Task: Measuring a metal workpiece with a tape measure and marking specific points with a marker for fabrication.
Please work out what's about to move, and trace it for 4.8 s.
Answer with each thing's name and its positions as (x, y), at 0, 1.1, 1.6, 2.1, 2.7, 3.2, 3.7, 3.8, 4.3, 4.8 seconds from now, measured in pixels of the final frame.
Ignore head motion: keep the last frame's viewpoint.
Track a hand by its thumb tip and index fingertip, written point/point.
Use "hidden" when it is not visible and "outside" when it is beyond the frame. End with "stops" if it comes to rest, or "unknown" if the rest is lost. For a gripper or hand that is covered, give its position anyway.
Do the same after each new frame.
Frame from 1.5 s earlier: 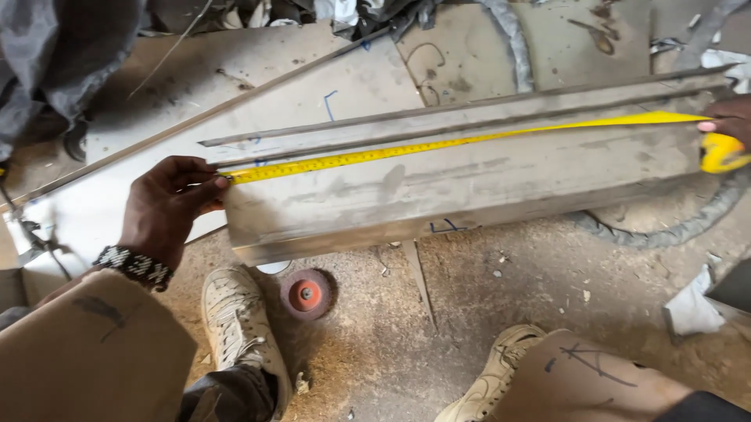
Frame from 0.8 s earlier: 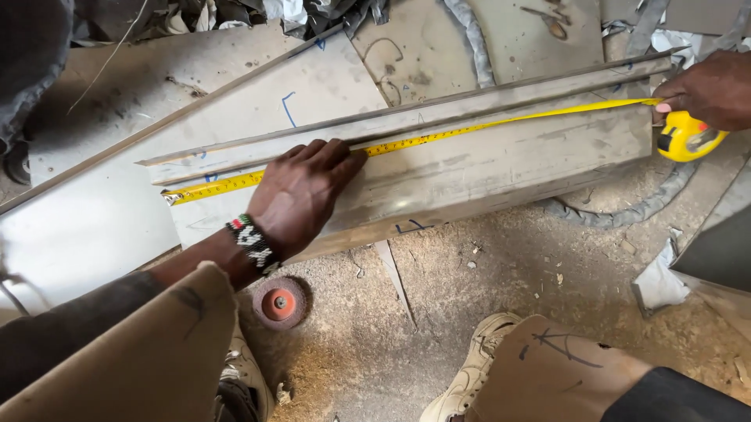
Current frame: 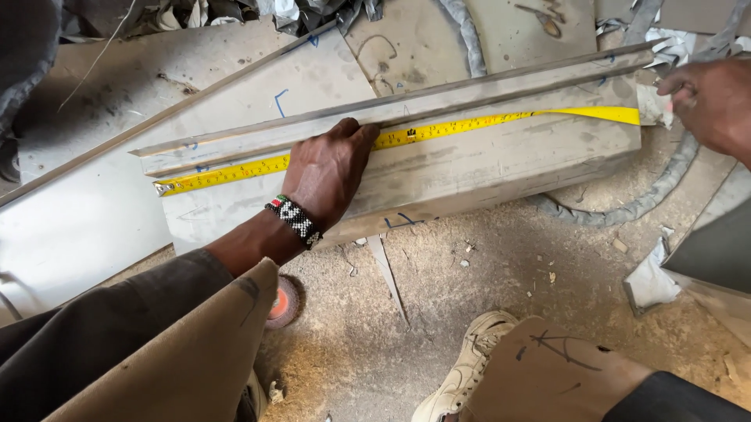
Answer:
yellow tape measure: (411, 135) (391, 142) (391, 142) (392, 143) (393, 143) (395, 154) (375, 165) (407, 151) (400, 166) (371, 174)
small blue marking pen: hidden (424, 146) (430, 143) (426, 145) (615, 88) (529, 122) hidden hidden hidden hidden
left hand: (364, 140)/(370, 138) (354, 146)/(364, 145) (354, 148)/(366, 145) (355, 146)/(367, 144) (345, 151)/(357, 145) (179, 198)/(169, 173) (126, 227)/(170, 218) (126, 234)/(152, 214) (122, 238)/(139, 225) (159, 232)/(160, 232)
right hand: (674, 105)/(658, 93) (410, 149)/(413, 145) (416, 152)/(419, 152) (413, 150)/(414, 151) (602, 96)/(592, 92) (513, 130)/(515, 127) (539, 125)/(534, 124) (540, 124)/(535, 120) (559, 121)/(554, 121) (523, 135)/(511, 128)

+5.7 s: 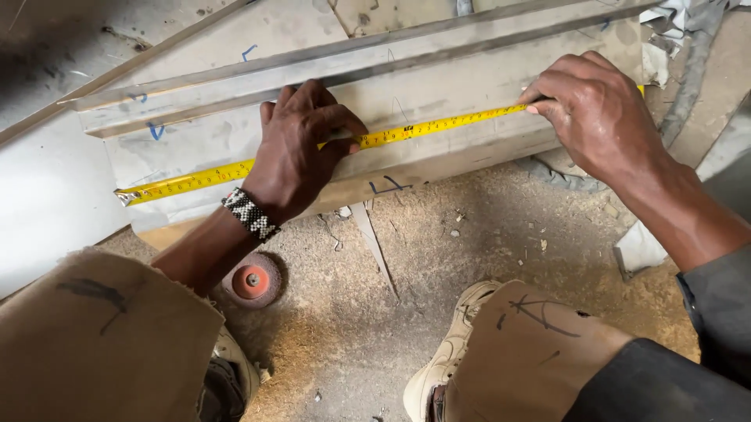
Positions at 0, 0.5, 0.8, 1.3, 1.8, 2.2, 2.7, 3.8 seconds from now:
yellow tape measure: (399, 134) (397, 138) (393, 139) (391, 141) (392, 141) (394, 142) (391, 141) (416, 138)
small blue marking pen: (535, 102) (477, 132) (432, 140) (429, 144) (434, 142) (440, 155) hidden hidden
left hand: (354, 146)/(360, 135) (363, 144)/(365, 145) (362, 148)/(357, 148) (363, 151)/(356, 148) (363, 151)/(359, 147) (363, 151)/(358, 151) (361, 147)/(362, 149) (207, 248)/(196, 233)
right hand: (535, 108)/(527, 97) (464, 144)/(448, 130) (427, 149)/(421, 140) (415, 150)/(417, 145) (421, 145)/(420, 143) (425, 161)/(430, 164) (655, 105)/(691, 63) (677, 85)/(659, 104)

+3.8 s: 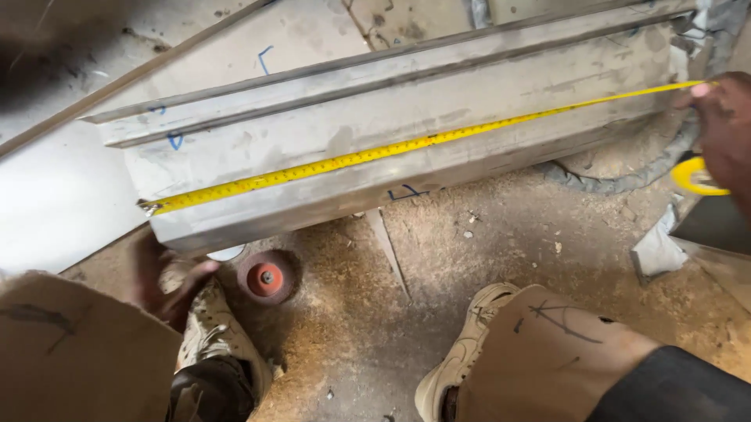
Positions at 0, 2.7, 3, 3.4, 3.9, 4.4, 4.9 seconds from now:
yellow tape measure: (428, 141) (418, 145) (425, 146) (417, 144) (407, 146) (390, 147) (386, 147)
small blue marking pen: hidden hidden hidden hidden (677, 87) (425, 137) (418, 138)
left hand: (225, 249)/(214, 234) (146, 148)/(158, 140) (350, 147)/(356, 138) (365, 141)/(367, 145) (365, 148)/(370, 148) (357, 144)/(363, 144) (350, 145)/(363, 146)

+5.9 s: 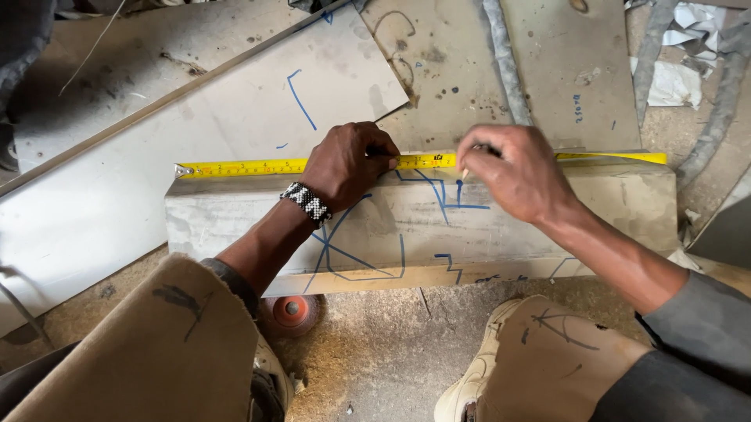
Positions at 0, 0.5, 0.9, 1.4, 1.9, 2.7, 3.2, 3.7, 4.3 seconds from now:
small blue marking pen: (479, 148) hidden hidden hidden hidden (563, 128) (457, 149) stops
right hand: (467, 154)/(451, 156) outside/(705, 120) (652, 172)/(656, 150) (673, 158)/(660, 144) (681, 161)/(666, 150) (558, 133)/(546, 125) (452, 152)/(444, 147) (448, 156)/(440, 152) (446, 155)/(439, 152)

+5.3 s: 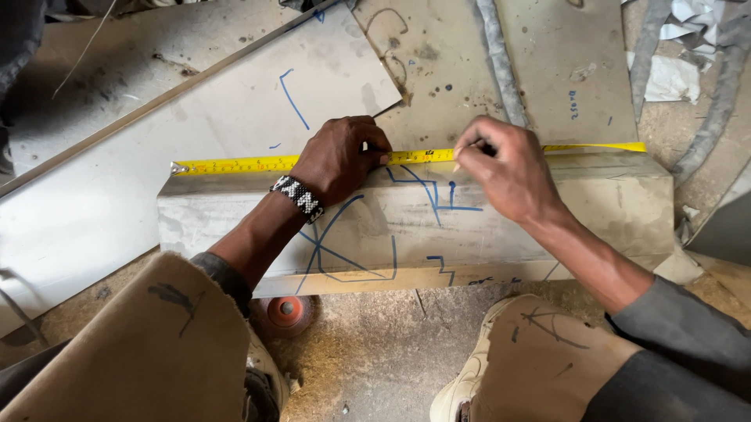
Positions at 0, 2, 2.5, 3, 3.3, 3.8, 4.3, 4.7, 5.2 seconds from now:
yellow tape measure: (414, 156) (430, 173) (434, 183) (422, 192) (417, 190) stops
small blue marking pen: (479, 144) hidden hidden (647, 194) (452, 204) (452, 202) (460, 198) (457, 197) (521, 190)
left hand: (387, 154)/(389, 156) (391, 172)/(392, 174) (394, 183)/(400, 183) (397, 192)/(406, 188) stops

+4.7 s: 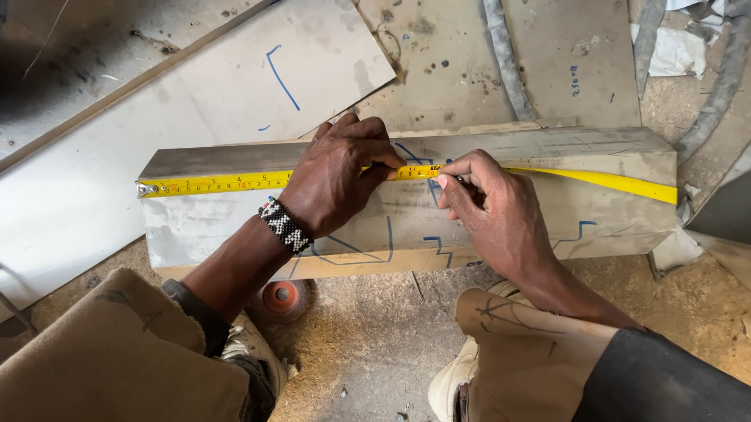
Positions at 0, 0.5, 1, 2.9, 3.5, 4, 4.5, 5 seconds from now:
yellow tape measure: (417, 171) (416, 171) (419, 170) (435, 223) (420, 222) stops
small blue marking pen: (459, 178) (526, 170) (728, 178) hidden (474, 264) (447, 236) (448, 243) (448, 235)
left hand: (397, 171)/(399, 174) (395, 171)/(402, 172) (396, 170)/(401, 169) (408, 222)/(412, 221) (406, 219)/(414, 218) stops
right hand: (450, 180)/(446, 178) (515, 187)/(508, 184) (708, 196)/(700, 174) (689, 205)/(688, 216) (464, 272)/(455, 261) (439, 238)/(447, 233) (441, 248)/(443, 241) (441, 236)/(451, 238)

